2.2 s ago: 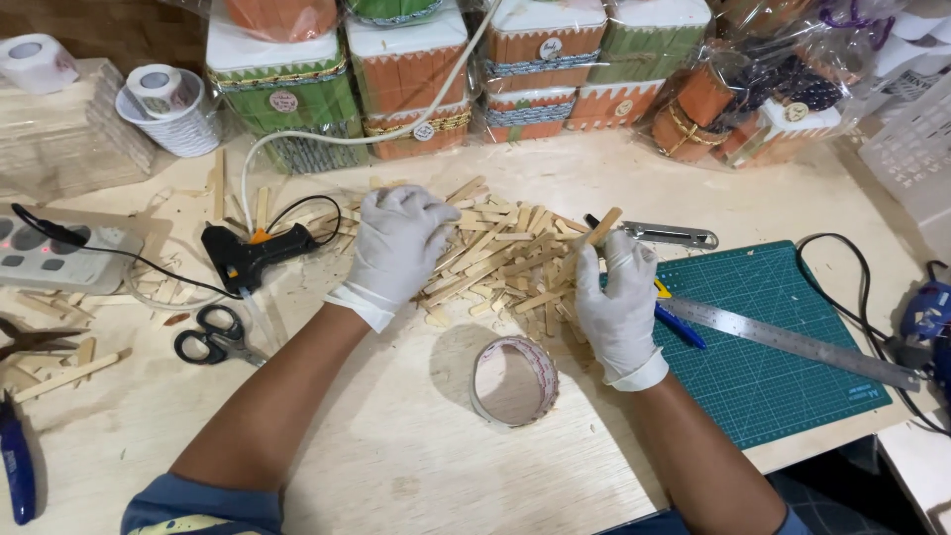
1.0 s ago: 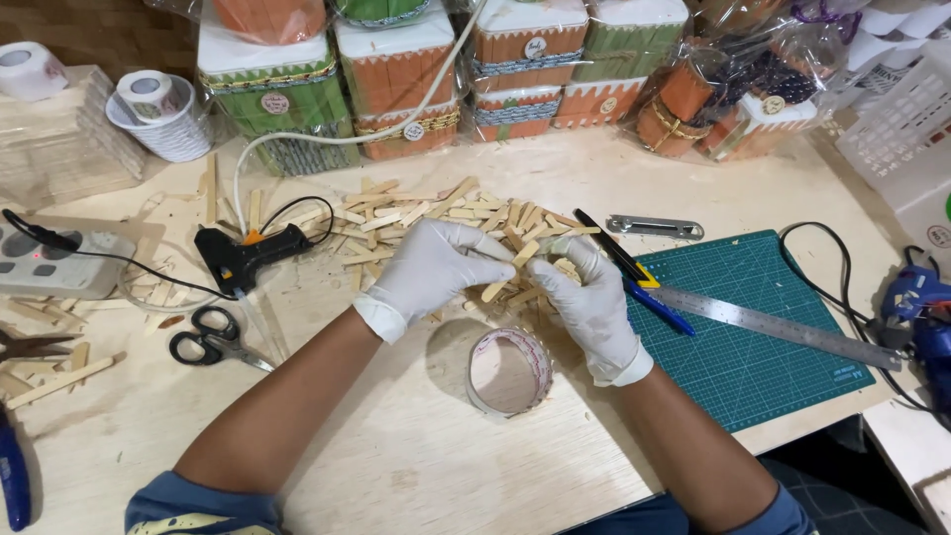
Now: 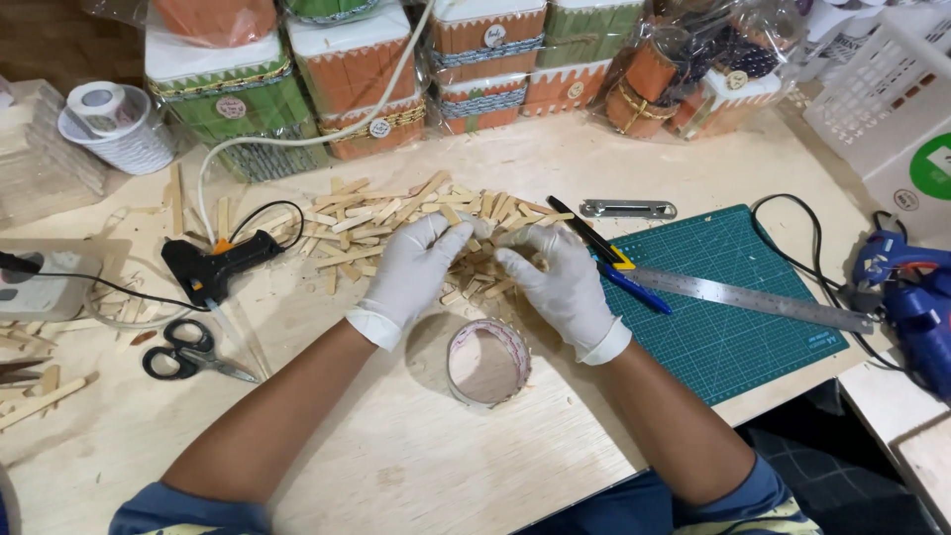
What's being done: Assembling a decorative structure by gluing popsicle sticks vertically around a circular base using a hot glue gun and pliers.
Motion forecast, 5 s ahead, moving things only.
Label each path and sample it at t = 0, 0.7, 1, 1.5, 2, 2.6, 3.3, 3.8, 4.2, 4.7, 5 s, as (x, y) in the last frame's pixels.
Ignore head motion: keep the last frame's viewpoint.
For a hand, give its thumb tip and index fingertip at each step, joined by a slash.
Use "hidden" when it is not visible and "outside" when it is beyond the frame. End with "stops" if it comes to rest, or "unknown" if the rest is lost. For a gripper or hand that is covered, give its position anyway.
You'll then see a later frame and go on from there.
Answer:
wooden popsicle stick: (453, 221) (477, 234) (480, 224) (464, 228) (481, 241) (487, 245) (489, 247) (496, 255) (495, 257) (496, 254) (509, 269)
blue-handled cutting pliers: (629, 285) (608, 285) (597, 282) (495, 250) (510, 253) (515, 257) (516, 258) (520, 262) (529, 274) (532, 263) (556, 257)
left hand: (474, 220)/(488, 224) (487, 245)/(496, 247) (486, 241)/(498, 253) (470, 232)/(475, 256) (487, 249)/(491, 271) (490, 254)/(496, 274) (493, 254)/(497, 276) (500, 262)/(501, 287) (502, 264)/(501, 290) (500, 265)/(504, 285) (508, 281)/(511, 274)
right hand: (495, 251)/(500, 241) (594, 317)/(635, 281) (589, 300)/(604, 271) (496, 249)/(490, 236) (516, 264)/(508, 253) (524, 267)/(511, 262) (525, 267)/(512, 269) (523, 270)/(520, 290) (521, 271)/(521, 285) (524, 262)/(516, 278) (512, 268)/(517, 256)

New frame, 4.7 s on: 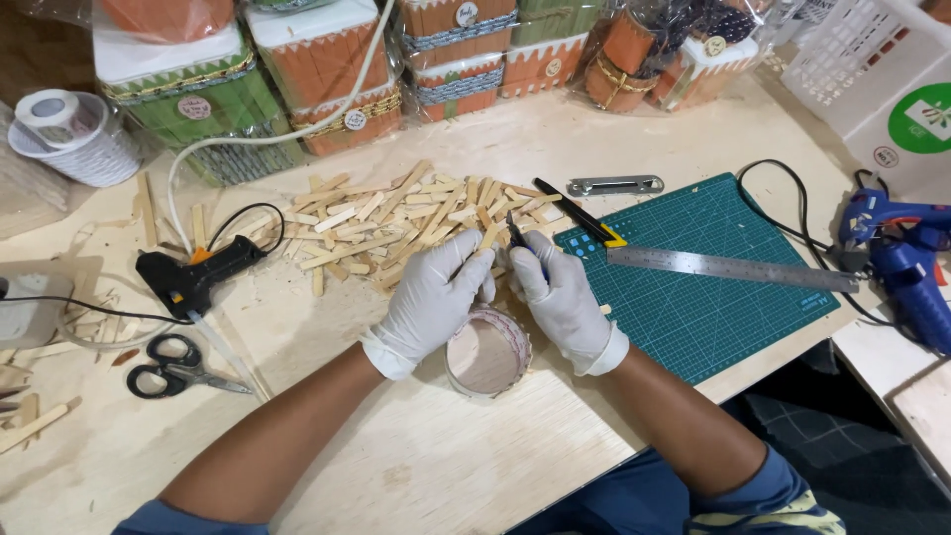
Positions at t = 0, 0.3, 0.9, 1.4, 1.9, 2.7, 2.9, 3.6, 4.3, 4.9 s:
wooden popsicle stick: (486, 244) (501, 258) (488, 231) (487, 236) (489, 242) (498, 253) (500, 255) (492, 250) (487, 243) (494, 251)
blue-handled cutting pliers: (525, 250) (547, 244) (529, 253) (521, 261) (523, 265) (531, 273) (533, 275) (527, 273) (517, 270) (530, 279)
left hand: (491, 254)/(497, 275) (501, 270)/(502, 263) (491, 235)/(498, 253) (487, 242)/(495, 242) (489, 250)/(495, 246) (499, 256)/(504, 252) (499, 258)/(506, 259) (490, 255)/(489, 258) (486, 250)/(494, 248) (492, 258)/(496, 257)
right hand: (515, 250)/(508, 266) (503, 256)/(508, 244) (503, 256)/(502, 250) (508, 261)/(502, 260) (504, 266)/(496, 256) (512, 266)/(514, 277) (514, 266)/(520, 288) (503, 270)/(510, 274) (508, 270)/(502, 272) (510, 270)/(516, 285)

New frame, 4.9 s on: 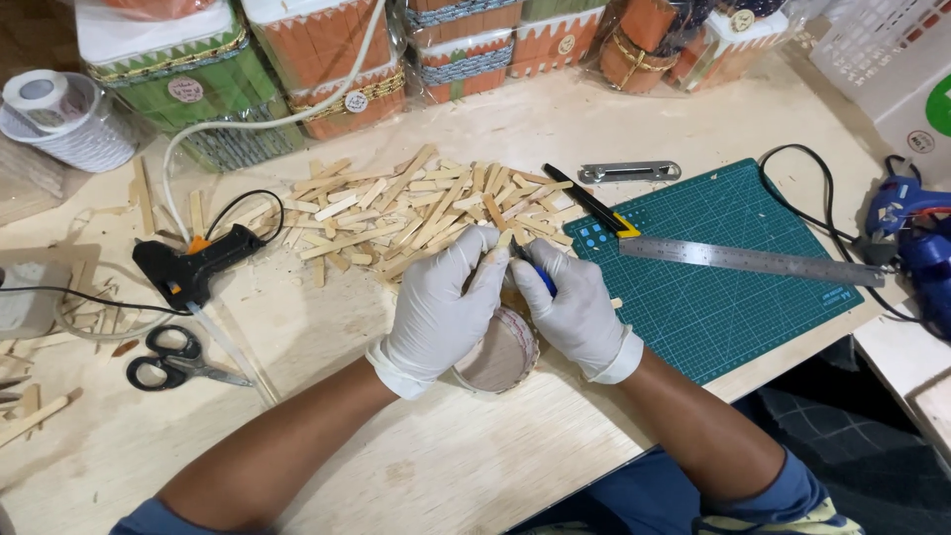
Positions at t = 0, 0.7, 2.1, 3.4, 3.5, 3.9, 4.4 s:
wooden popsicle stick: (501, 245) (498, 245) (497, 237) (502, 256) (503, 257) (504, 259) (635, 287)
blue-handled cutting pliers: (538, 272) (531, 268) (552, 247) (559, 241) (557, 239) (551, 246) (703, 307)
left hand: (498, 252)/(503, 251) (496, 251)/(501, 249) (496, 244)/(510, 240) (490, 224)/(490, 256) (478, 222)/(491, 250) (486, 253)/(490, 252) (490, 418)/(496, 373)
right hand: (517, 263)/(524, 278) (517, 265)/(510, 265) (534, 244)/(526, 268) (524, 254)/(523, 244) (524, 256)/(520, 246) (518, 261)/(518, 246) (643, 309)/(642, 297)

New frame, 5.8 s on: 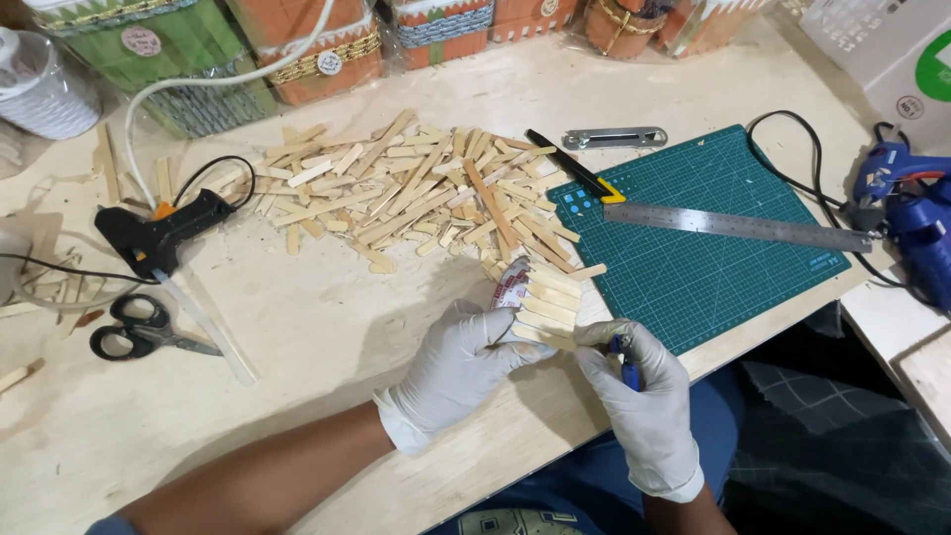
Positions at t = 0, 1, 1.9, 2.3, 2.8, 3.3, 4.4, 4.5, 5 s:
wooden popsicle stick: (550, 339) (544, 337) (544, 335) (535, 311) (524, 315) (530, 322) (532, 332) (528, 328) (514, 311)
blue-handled cutting pliers: (627, 366) (621, 367) (617, 365) (607, 361) (571, 352) (566, 352) (566, 362) (564, 360) (577, 380)
round base partly covered with popsicle sticks: (532, 305) (529, 306) (530, 303) (512, 281) (498, 280) (503, 286) (508, 294) (505, 290) (482, 275)
left hand: (549, 351)/(558, 319) (536, 350)/(541, 335) (526, 337)/(552, 330) (513, 325)/(529, 294) (495, 325)/(509, 292) (502, 329)/(519, 300) (505, 340)/(519, 308) (500, 334)/(511, 302) (481, 325)/(489, 291)
right hand: (583, 350)/(581, 345) (574, 344)/(579, 339) (575, 342)/(581, 341) (581, 355)/(600, 323) (570, 362)/(562, 347) (566, 361)/(554, 354) (551, 364)/(554, 366) (549, 361)/(561, 369) (556, 377)/(539, 350)

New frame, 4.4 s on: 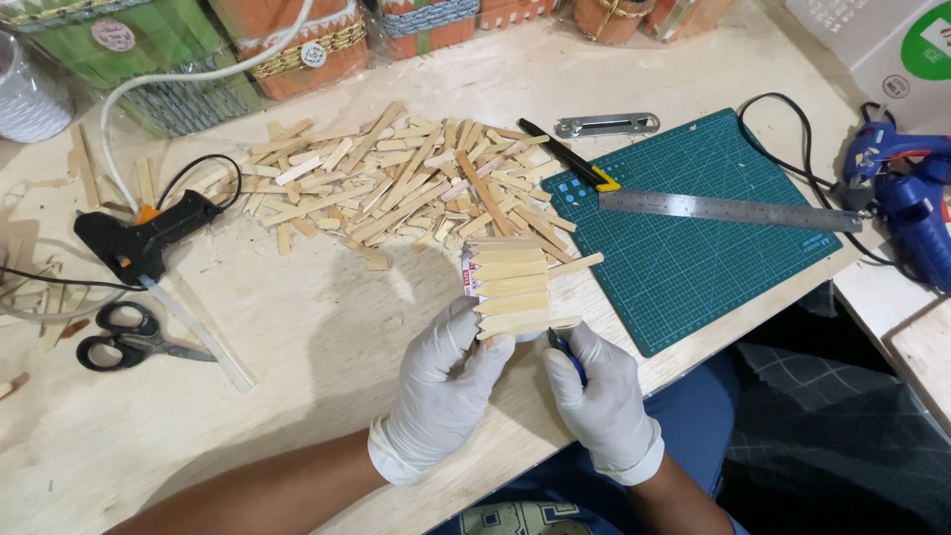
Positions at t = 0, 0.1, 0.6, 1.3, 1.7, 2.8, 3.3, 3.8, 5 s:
wooden popsicle stick: (533, 325) (529, 322) (514, 305) (590, 286) (525, 189) (485, 197) (467, 157) (469, 159) (476, 173)
blue-handled cutting pliers: (566, 354) (564, 351) (579, 372) (681, 269) (602, 158) (535, 188) (524, 192) (517, 194) (523, 201)
round base partly covered with popsicle sticks: (507, 288) (504, 284) (480, 269) (490, 285) (476, 338) stops
left hand: (506, 335)/(519, 301) (501, 329)/(511, 296) (481, 321)/(487, 286) (502, 329)/(504, 322) (516, 375)/(492, 373) (475, 219)/(482, 232) (450, 173)/(459, 165) (456, 178)/(462, 164) (460, 182)/(464, 166)
right hand: (552, 356)/(554, 358) (550, 353)/(560, 360) (558, 370)/(539, 343) (632, 279)/(624, 274) (563, 182)/(570, 187) (501, 186)/(498, 154) (498, 191)/(502, 181) (492, 199)/(497, 187) (496, 204)/(501, 198)

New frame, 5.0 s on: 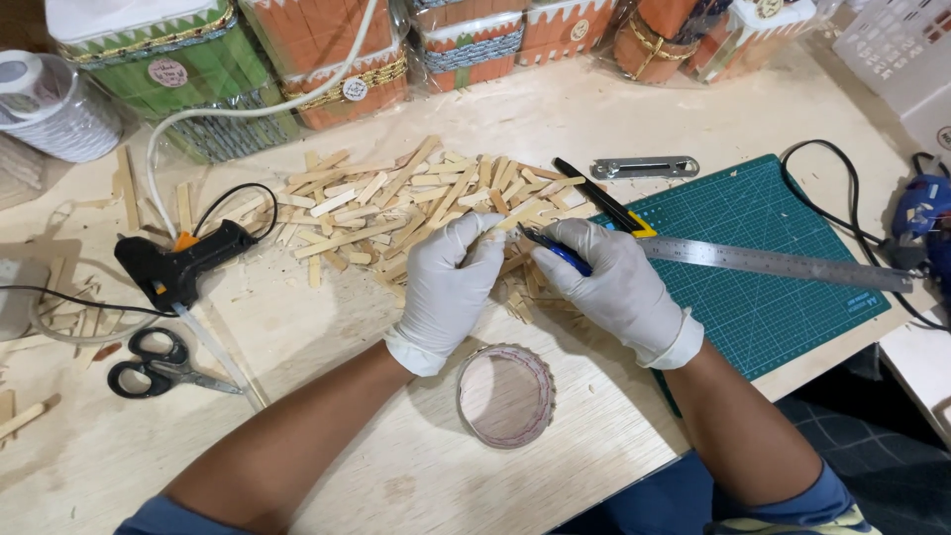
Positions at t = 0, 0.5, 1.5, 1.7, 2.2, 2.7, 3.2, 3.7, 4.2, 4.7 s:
wooden popsicle stick: (511, 221) (512, 221) (524, 224) (522, 228) (499, 208) (539, 237) (533, 235) (513, 221) (517, 226) (518, 227)
blue-handled cutting pliers: (557, 251) (555, 249) (549, 256) (547, 256) (565, 247) (597, 221) (590, 219) (547, 244) (550, 252) (550, 253)
left hand: (495, 230)/(499, 213) (499, 232)/(502, 213) (501, 246)/(504, 228) (500, 248)/(504, 230) (483, 222)/(489, 204) (520, 248)/(524, 233) (525, 248)/(530, 245) (498, 233)/(506, 239) (502, 239)/(506, 243) (501, 242)/(509, 245)
right hand: (530, 253)/(534, 245) (532, 251)/(534, 248) (526, 248)/(544, 265) (527, 248)/(544, 262) (538, 249)/(554, 220) (541, 228)/(548, 226) (553, 223)/(556, 210) (533, 248)/(537, 253) (536, 250)/(535, 264) (536, 251)/(531, 274)

